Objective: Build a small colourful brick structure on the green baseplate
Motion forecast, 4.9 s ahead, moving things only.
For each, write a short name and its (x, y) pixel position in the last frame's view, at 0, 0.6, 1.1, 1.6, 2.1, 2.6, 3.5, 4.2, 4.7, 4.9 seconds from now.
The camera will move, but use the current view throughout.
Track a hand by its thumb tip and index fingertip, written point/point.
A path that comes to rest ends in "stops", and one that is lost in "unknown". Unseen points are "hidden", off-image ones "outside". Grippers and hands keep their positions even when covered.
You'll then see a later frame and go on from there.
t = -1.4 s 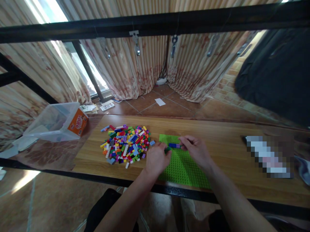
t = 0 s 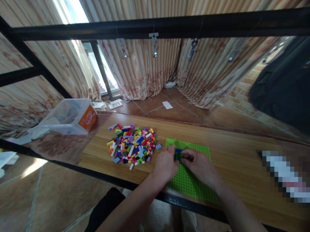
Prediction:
left hand: (175, 161)/(176, 149) (173, 153)/(175, 157) (173, 154)/(176, 157) (173, 154)/(176, 156) (173, 154)/(176, 156) (172, 156)/(175, 160) (173, 158)/(175, 160) (174, 153)/(175, 151) (189, 171)/(181, 151) (191, 171)/(183, 152)
right hand: (183, 159)/(179, 156) (182, 155)/(179, 159) (181, 154)/(178, 160) (180, 155)/(179, 160) (180, 157)/(179, 160) (183, 157)/(184, 162) (181, 161)/(180, 165) (192, 148)/(194, 153) (196, 145)/(197, 151) (198, 146)/(197, 151)

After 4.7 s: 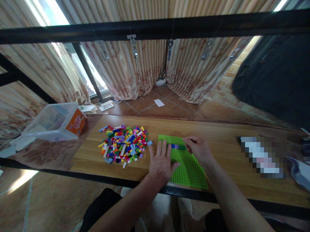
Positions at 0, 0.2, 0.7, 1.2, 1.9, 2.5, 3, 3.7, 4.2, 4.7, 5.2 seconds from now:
grey brick: hidden hidden hidden hidden hidden hidden (130, 153) (159, 143) (154, 142) hidden hidden
left hand: (178, 162)/(170, 145) (180, 162)/(172, 145) (181, 163)/(170, 145) (179, 160)/(170, 142) (123, 135)/(124, 128) (104, 166)/(110, 161) (128, 155)/(130, 154) (160, 142)/(160, 144) (155, 140)/(155, 142) (149, 138)/(148, 136) (160, 145)/(160, 142)
right hand: (183, 138)/(184, 143) (185, 139)/(185, 143) (181, 143)/(181, 144) (180, 143)/(179, 144) (178, 145)/(179, 146) (179, 143)/(181, 143) (169, 143)/(167, 142) (161, 146)/(159, 143) (160, 146)/(158, 145) (149, 151)/(145, 151) (156, 141)/(156, 140)

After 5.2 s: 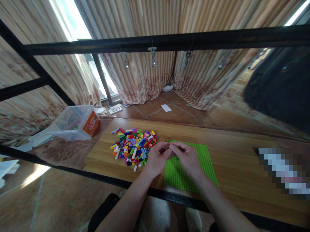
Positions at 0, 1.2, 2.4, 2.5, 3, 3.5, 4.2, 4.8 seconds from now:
left hand: (173, 150)/(173, 148) (178, 159)/(179, 160) (177, 162)/(177, 166) (177, 161)/(178, 166) (176, 161)/(178, 164) stops
right hand: (170, 146)/(169, 145) (180, 165)/(177, 161) (183, 164)/(180, 164) stops

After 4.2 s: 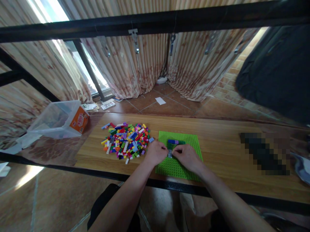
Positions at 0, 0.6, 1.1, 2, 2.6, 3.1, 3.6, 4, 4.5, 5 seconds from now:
small light blue brick: hidden hidden hidden hidden hidden hidden hidden hidden (194, 146) (188, 146)
left hand: (166, 151)/(168, 153) (165, 151)/(167, 154) (166, 153)/(168, 156) (166, 155)/(169, 158) (166, 153)/(167, 157) (166, 153)/(167, 155) (165, 153)/(166, 155) (165, 152)/(167, 155) (167, 150)/(168, 148) (171, 158)/(171, 143)
right hand: (174, 152)/(171, 156) (174, 152)/(171, 156) (174, 153)/(173, 157) (174, 156)/(174, 160) (173, 154)/(174, 158) (173, 154)/(172, 158) (174, 154)/(173, 158) (174, 153)/(173, 157) (188, 149)/(186, 143) (183, 150)/(181, 146)

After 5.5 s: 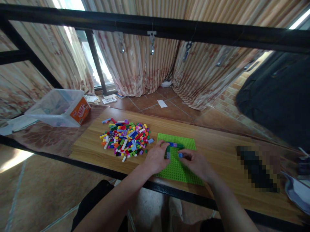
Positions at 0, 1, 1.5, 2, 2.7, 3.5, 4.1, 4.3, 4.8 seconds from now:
small light blue brick: (180, 155) (175, 156) (181, 156) (185, 153) (167, 151) (148, 154) hidden hidden hidden
long dark blue brick: hidden hidden hidden hidden hidden hidden (165, 148) (172, 151) (175, 158)
left hand: (168, 161)/(169, 145) (160, 158)/(169, 146) (163, 157)/(168, 147) (164, 157)/(168, 147) (148, 142)/(152, 136) (132, 137)/(136, 134) (161, 149)/(166, 150) (171, 154)/(172, 156) (164, 148)/(165, 153)
right hand: (180, 159)/(176, 156) (176, 159)/(175, 158) (182, 159)/(180, 159) (184, 155)/(183, 154) (167, 153)/(166, 151) (152, 155)/(150, 152) (170, 151)/(167, 145) (172, 155)/(169, 151) (176, 159)/(172, 158)

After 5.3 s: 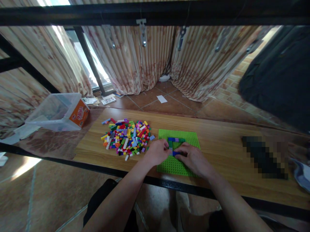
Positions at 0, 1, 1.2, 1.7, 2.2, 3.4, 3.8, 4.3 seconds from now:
left hand: (169, 151)/(169, 149) (172, 152)/(168, 148) (172, 151)/(168, 148) (172, 151)/(169, 149) (171, 151)/(169, 148) (165, 141)/(166, 142) (130, 127)/(130, 124) (126, 132)/(126, 127)
right hand: (176, 155)/(173, 155) (176, 156)/(173, 155) (176, 156)/(174, 155) (180, 152)/(178, 155) (182, 153)/(177, 154) (183, 144)/(179, 146) (181, 145)/(179, 145) (178, 146)/(175, 146)

